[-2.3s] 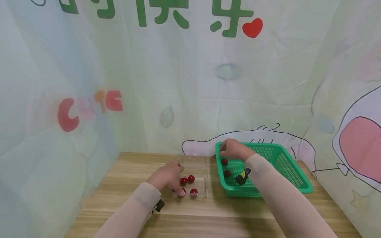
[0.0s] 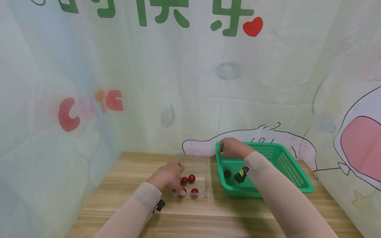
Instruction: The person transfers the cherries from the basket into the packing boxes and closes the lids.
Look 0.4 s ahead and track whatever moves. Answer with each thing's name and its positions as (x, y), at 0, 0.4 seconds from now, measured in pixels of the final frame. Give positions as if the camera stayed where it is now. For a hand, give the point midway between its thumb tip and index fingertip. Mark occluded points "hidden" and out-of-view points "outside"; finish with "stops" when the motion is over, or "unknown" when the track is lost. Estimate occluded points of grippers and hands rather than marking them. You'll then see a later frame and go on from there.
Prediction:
right hand: (214, 154) (206, 154)

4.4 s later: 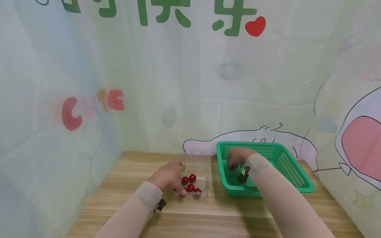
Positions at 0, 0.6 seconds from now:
red cherry: (231, 167) (222, 146)
right hand: (222, 167) (215, 150)

